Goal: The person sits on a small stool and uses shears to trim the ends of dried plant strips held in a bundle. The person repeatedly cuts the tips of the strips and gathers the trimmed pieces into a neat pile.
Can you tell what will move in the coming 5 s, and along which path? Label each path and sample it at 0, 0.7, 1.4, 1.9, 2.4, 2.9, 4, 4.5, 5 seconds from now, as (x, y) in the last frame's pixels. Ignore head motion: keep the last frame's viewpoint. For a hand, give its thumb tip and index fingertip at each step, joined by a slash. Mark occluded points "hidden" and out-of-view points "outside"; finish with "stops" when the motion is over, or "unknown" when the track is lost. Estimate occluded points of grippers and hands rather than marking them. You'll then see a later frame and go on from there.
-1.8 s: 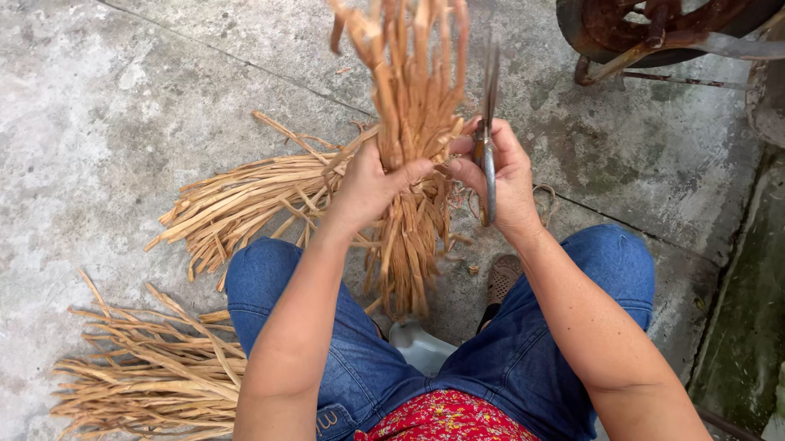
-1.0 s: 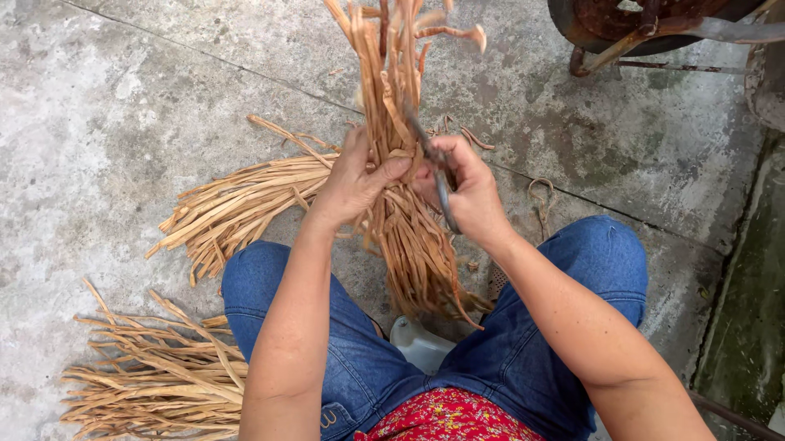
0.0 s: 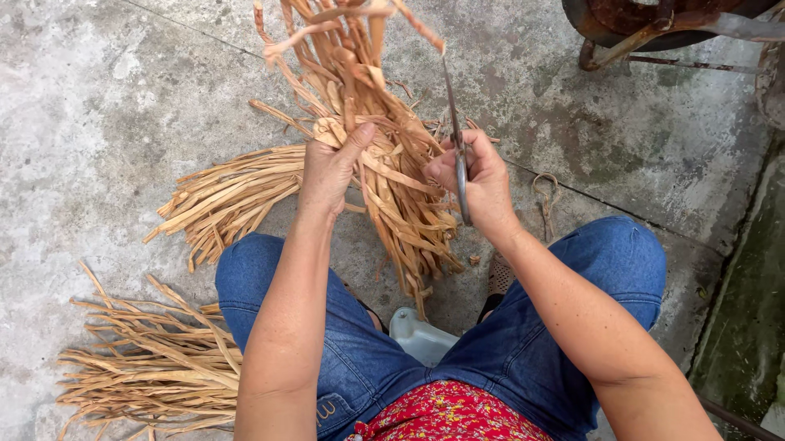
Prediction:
metal shears: (459, 145) (447, 150) (444, 136) (443, 136) (450, 137) (439, 162) (454, 131) (470, 129) (508, 112)
bundle of dried plant strips: (374, 145) (394, 156) (404, 160) (402, 169) (415, 158) (404, 166) (419, 155) (408, 163) (399, 170)
left hand: (370, 130)/(372, 127) (399, 172)/(394, 162) (418, 183)/(410, 166) (412, 188)/(407, 167) (403, 173)/(401, 143) (410, 195)/(412, 153) (430, 171)/(418, 142) (419, 186)/(409, 157) (394, 179)/(408, 154)
right hand: (433, 167)/(445, 147) (423, 167)/(435, 149) (419, 164)/(438, 143) (420, 172)/(434, 144) (440, 170)/(443, 129) (433, 186)/(427, 140) (437, 161)/(442, 134) (444, 159)/(457, 132) (472, 129)/(482, 123)

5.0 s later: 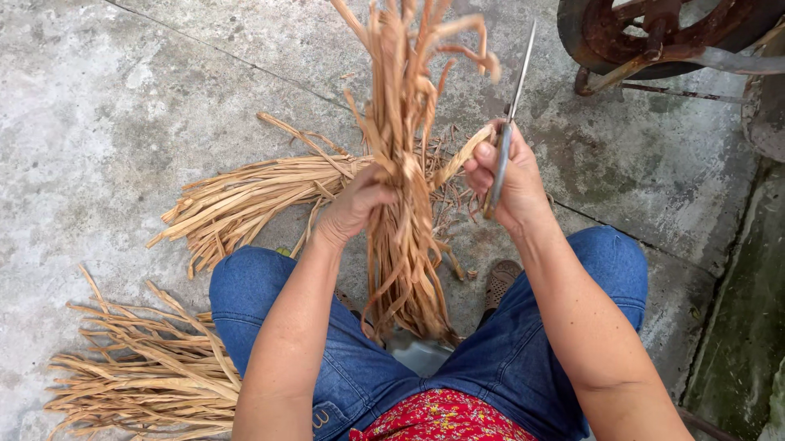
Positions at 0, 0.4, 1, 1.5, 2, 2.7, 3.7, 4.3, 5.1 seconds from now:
metal shears: (505, 132) (469, 159) (436, 164) (450, 153) (450, 159) (439, 172) (418, 177) (449, 157) (420, 174)
bundle of dried plant strips: (400, 184) (381, 179) (392, 173) (399, 179) (404, 180) (390, 170) (377, 179) (381, 175) (371, 172)
left hand: (395, 193)/(410, 169) (380, 177)/(386, 157) (408, 173)/(408, 159) (409, 192)/(410, 175) (418, 193)/(420, 176) (406, 187)/(406, 155) (375, 159)/(389, 147) (397, 158)/(397, 154) (379, 151)/(385, 155)
right hand: (472, 147)/(481, 142) (448, 168)/(455, 163) (411, 190)/(439, 163) (431, 177)/(446, 162) (457, 171)/(461, 151) (420, 190)/(433, 176) (404, 201)/(413, 185) (414, 178)/(429, 165) (409, 204)/(414, 182)

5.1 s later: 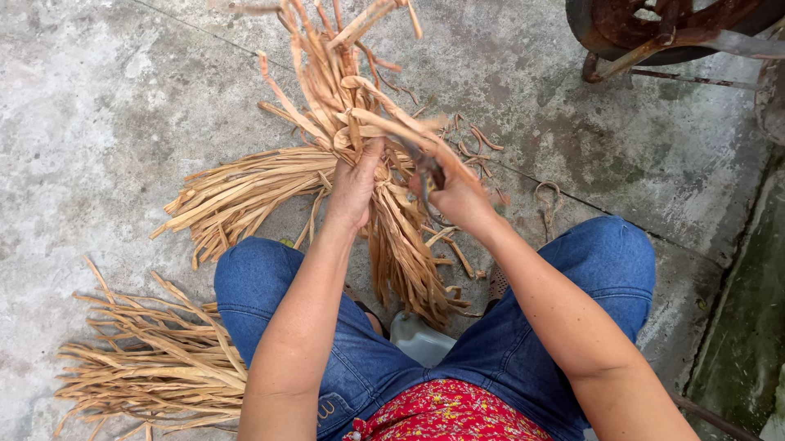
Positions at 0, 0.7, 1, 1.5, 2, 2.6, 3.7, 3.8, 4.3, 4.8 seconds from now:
metal shears: (424, 164) (430, 148) (439, 144) (415, 162) (411, 198) (478, 127) (580, 140) (573, 140) (551, 148) (539, 148)
bundle of dried plant strips: (374, 162) (383, 163) (385, 165) (383, 164) (377, 162) (318, 156) (158, 161) (245, 169) (341, 202) (350, 197)
left hand: (382, 140)/(388, 145) (398, 145)/(401, 143) (398, 148)/(397, 146) (389, 144)/(392, 142) (387, 149)/(379, 136) (314, 151)/(323, 135) (199, 136)/(160, 100) (276, 132)/(248, 112) (334, 210)/(322, 200) (347, 234)/(339, 215)
right hand: (412, 195)/(417, 172) (424, 174)/(434, 149) (422, 169)/(438, 151) (411, 199)/(413, 168) (414, 207)/(413, 178) (472, 148)/(484, 135) (543, 157)/(568, 137) (537, 159)/(561, 139) (525, 160)/(545, 126) (517, 165)/(534, 136)

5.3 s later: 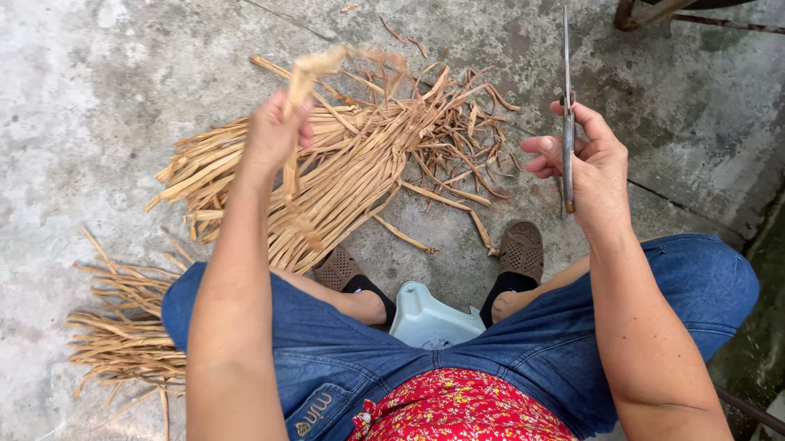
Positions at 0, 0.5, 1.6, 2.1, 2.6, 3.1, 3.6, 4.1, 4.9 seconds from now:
metal shears: (568, 116) (488, 134) (543, 140) (524, 138) (509, 147) (484, 162) (443, 182) (447, 190) (427, 234)
small bunch of a few dried strips: (298, 110) (272, 112) (245, 126) (261, 132) (272, 124) (296, 126) (332, 131) (289, 129) (293, 139)
left hand: (309, 104)/(310, 105) (211, 52)/(224, 34) (110, 70)/(125, 50) (150, 62)/(160, 47) (201, 62)/(198, 44) (266, 71)/(255, 43) (307, 73)/(300, 44) (246, 68)/(250, 50) (251, 63)/(271, 56)
right hand: (542, 137)/(556, 106) (468, 157)/(477, 127) (514, 156)/(525, 142) (493, 162)/(509, 144) (482, 172)/(491, 150) (458, 185)/(465, 162) (426, 209)/(429, 183) (436, 218)/(439, 193) (425, 249)/(424, 231)

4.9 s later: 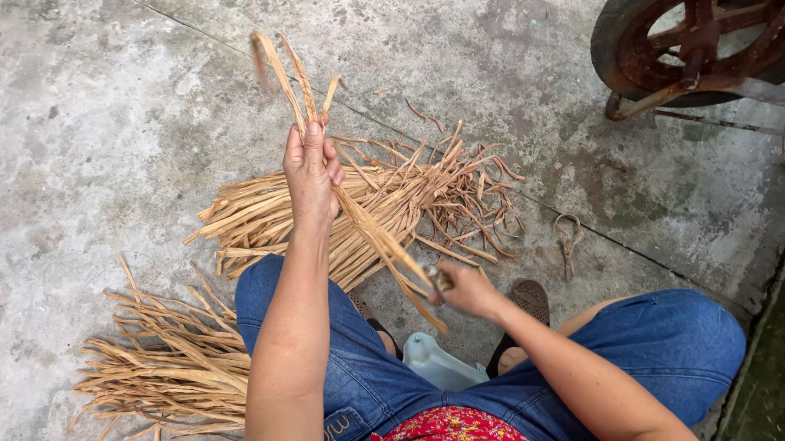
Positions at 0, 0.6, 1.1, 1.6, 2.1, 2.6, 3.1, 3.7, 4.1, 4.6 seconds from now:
metal shears: (438, 279) (488, 222) (510, 225) (496, 223) (524, 222) (550, 220) (507, 208) (597, 204) hidden hidden
small bunch of a few dried strips: (334, 184) (386, 177) (410, 176) (440, 178) (435, 236) (421, 213) (427, 173) (530, 214) (403, 170) (144, 396)
left hand: (312, 125)/(326, 122) (390, 177)/(402, 178) (418, 188)/(424, 186) (432, 199)/(436, 186) (417, 248)/(433, 241) (392, 226)/(401, 226) (417, 189)/(433, 191) (503, 258)/(497, 221) (393, 203)/(392, 193) (187, 381)/(197, 388)
right hand: (435, 293)/(434, 277) (472, 235)/(466, 211) (483, 229)/(490, 207) (473, 238)/(481, 212) (530, 245)/(496, 211) (519, 234)/(528, 199) (472, 248)/(486, 204) (563, 182)/(574, 159) (596, 187)/(601, 176) unknown

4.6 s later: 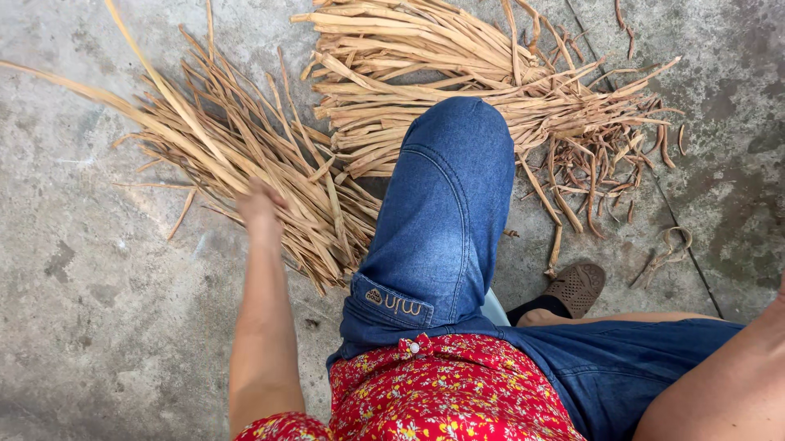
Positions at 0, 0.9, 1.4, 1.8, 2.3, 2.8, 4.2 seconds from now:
metal shears: hidden (536, 205) (507, 196) (503, 186) (497, 174) (497, 174) hidden
thick bundle of dried plant strips: (264, 165) (264, 165) (224, 154) (213, 151) (211, 124) (235, 90) outside
left hand: (257, 175)/(262, 186) (251, 234)/(257, 246) (257, 188)/(269, 192) (257, 187)/(261, 211) (239, 181)/(267, 188) (291, 149)/(283, 166) (327, 13)/outside

